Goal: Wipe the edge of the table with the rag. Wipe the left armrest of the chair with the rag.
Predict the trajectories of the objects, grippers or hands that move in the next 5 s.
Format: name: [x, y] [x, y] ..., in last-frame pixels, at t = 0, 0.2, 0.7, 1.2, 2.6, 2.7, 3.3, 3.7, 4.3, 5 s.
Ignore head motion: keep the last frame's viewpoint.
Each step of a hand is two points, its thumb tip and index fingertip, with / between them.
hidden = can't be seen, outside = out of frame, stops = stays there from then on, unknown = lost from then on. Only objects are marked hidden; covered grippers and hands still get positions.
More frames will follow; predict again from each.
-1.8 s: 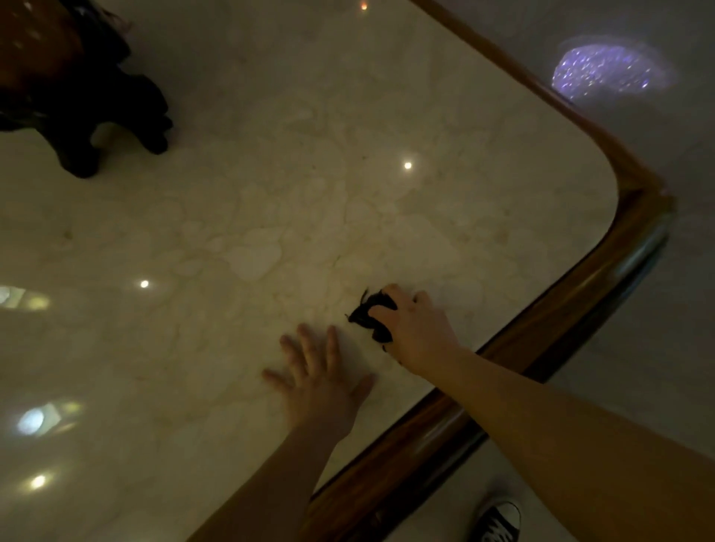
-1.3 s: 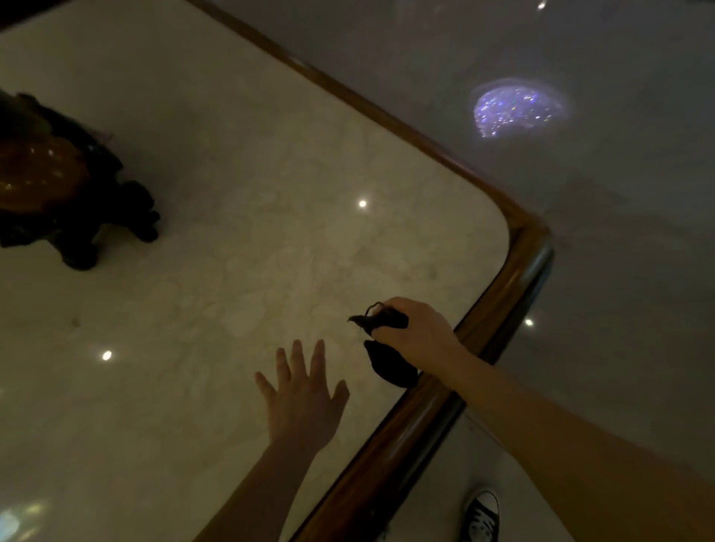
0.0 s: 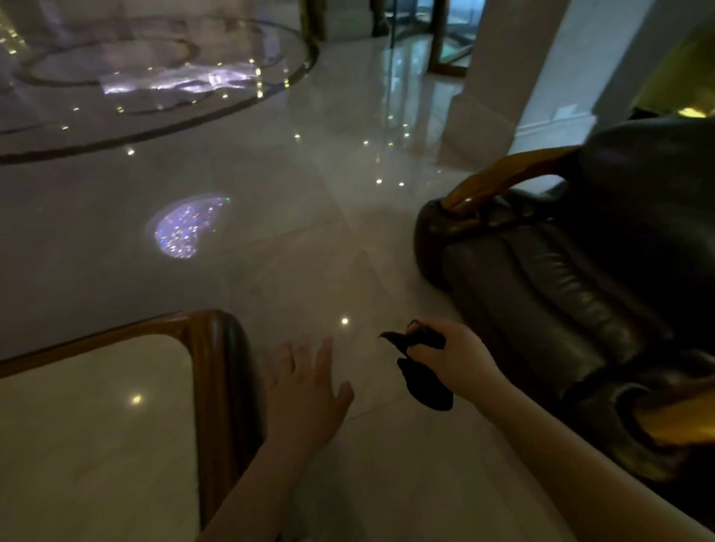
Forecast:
small black rag: [421, 365] [526, 368] outside outside outside outside outside outside outside outside
left hand: [350, 378]/[326, 332] [441, 369]/[420, 317] [604, 359]/[599, 306] outside outside outside outside outside outside outside
right hand: [409, 346]/[406, 339] [509, 343]/[507, 332] outside outside outside outside outside outside outside outside

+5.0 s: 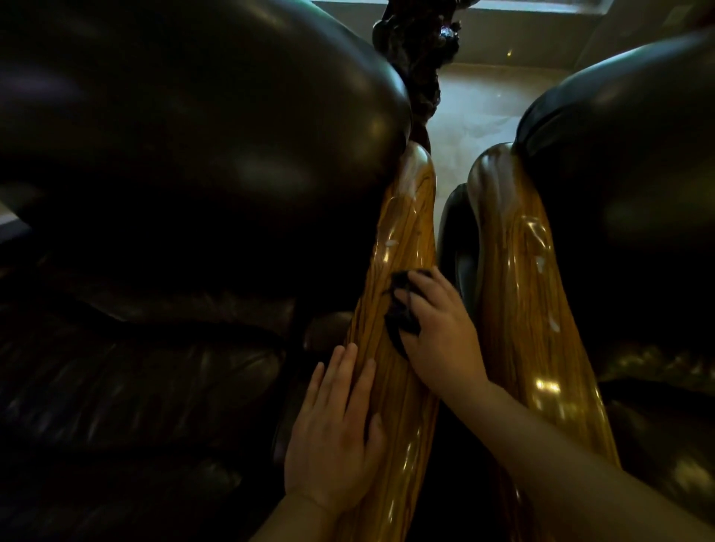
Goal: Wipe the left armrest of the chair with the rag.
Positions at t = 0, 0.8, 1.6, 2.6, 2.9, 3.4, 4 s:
small black rag: [407, 306] [392, 318] [401, 292] [399, 244] [391, 222] [384, 229] [410, 226]
right hand: [398, 320]/[398, 290] [384, 342]/[380, 308] [396, 308]/[396, 274] [405, 247]/[401, 231] [389, 225]/[386, 208] [377, 245]/[380, 216] [409, 230]/[422, 204]

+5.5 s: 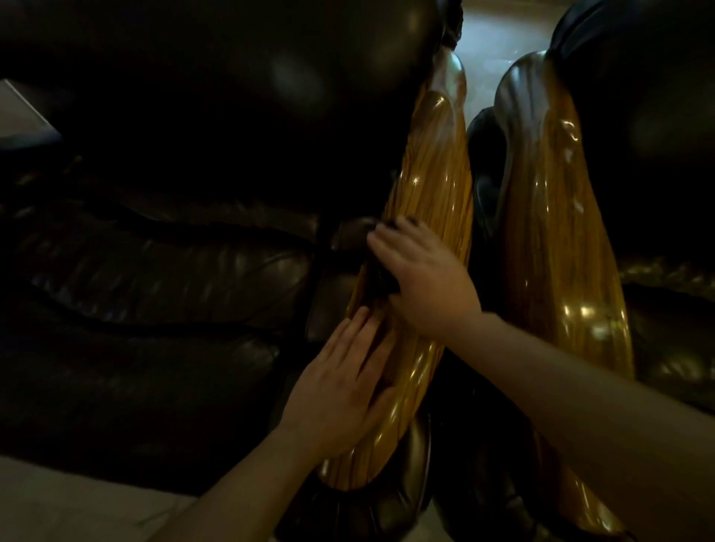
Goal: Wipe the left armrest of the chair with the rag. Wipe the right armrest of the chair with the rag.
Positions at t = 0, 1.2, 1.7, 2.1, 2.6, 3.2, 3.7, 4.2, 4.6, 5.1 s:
small black rag: [384, 259] [432, 424] [581, 336] [578, 285] [569, 253] [550, 193] [544, 185] [548, 191] [538, 189] [539, 165]
left hand: [391, 383]/[386, 329] [373, 372]/[376, 329] [451, 273]/[450, 229] [473, 187]/[451, 148] [470, 185]/[450, 151] [465, 186]/[452, 150] [459, 186]/[449, 152] [459, 184]/[449, 153] stops
right hand: [386, 285]/[374, 231] [433, 426]/[414, 397] [567, 357]/[591, 307] [564, 311]/[588, 259] [562, 280]/[588, 228] [542, 198]/[571, 160] [535, 197]/[553, 157] [544, 208]/[555, 169] [534, 211]/[538, 168] [536, 175]/[539, 138]

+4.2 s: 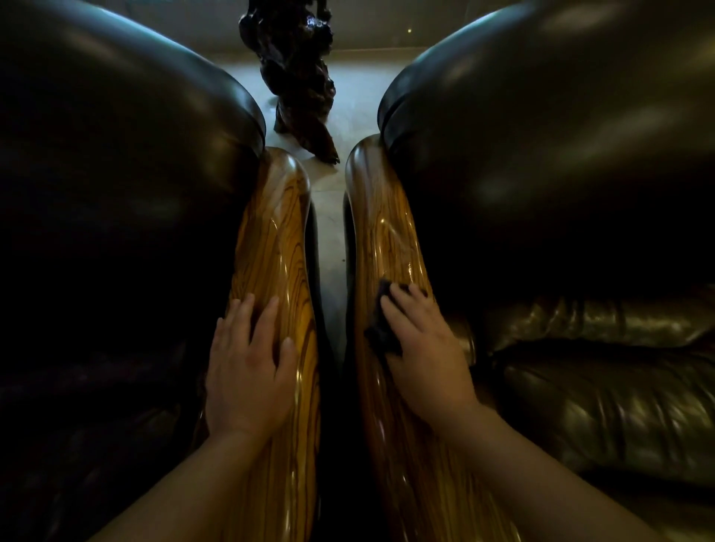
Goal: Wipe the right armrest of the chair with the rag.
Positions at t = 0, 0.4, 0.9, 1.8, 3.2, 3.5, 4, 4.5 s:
small black rag: [384, 318] [374, 319] [372, 286] [362, 284] [389, 230] [382, 304] [395, 347] [417, 444]
left hand: [285, 336]/[272, 298] [285, 336]/[271, 298] [283, 336]/[271, 298] [282, 337]/[270, 296] [283, 337]/[271, 297] [285, 337]/[271, 297] [288, 339]/[273, 301] [305, 498]/[282, 428]
right hand: [384, 339]/[386, 291] [374, 344]/[368, 295] [371, 298]/[365, 257] [362, 299]/[345, 266] [374, 248]/[370, 222] [374, 340]/[358, 309] [385, 378]/[376, 339] [404, 483]/[397, 431]

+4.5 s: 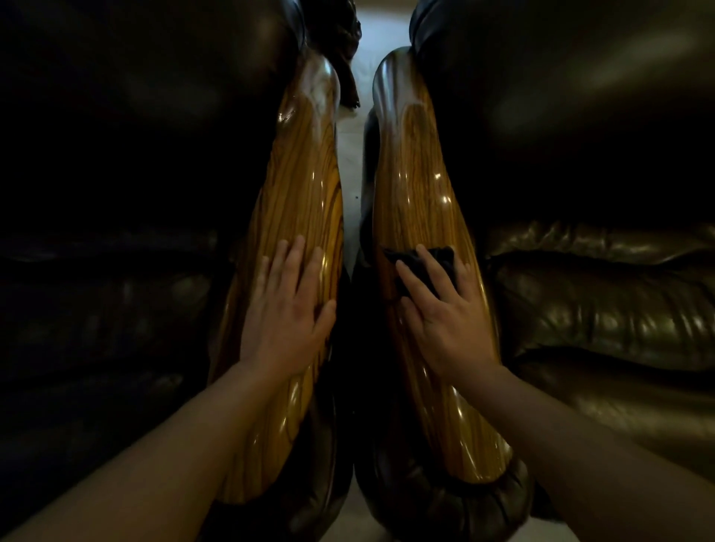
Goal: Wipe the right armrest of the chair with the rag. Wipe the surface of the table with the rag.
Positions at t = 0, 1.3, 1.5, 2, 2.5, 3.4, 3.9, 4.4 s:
small black rag: [422, 270] [416, 338] [391, 362] outside hidden hidden hidden hidden
left hand: [330, 299]/[314, 248] [285, 450]/[256, 384] [283, 470]/[250, 397] outside unknown
right hand: [408, 298]/[406, 262] [416, 370]/[395, 343] [398, 382]/[370, 351] outside/[378, 529] unknown

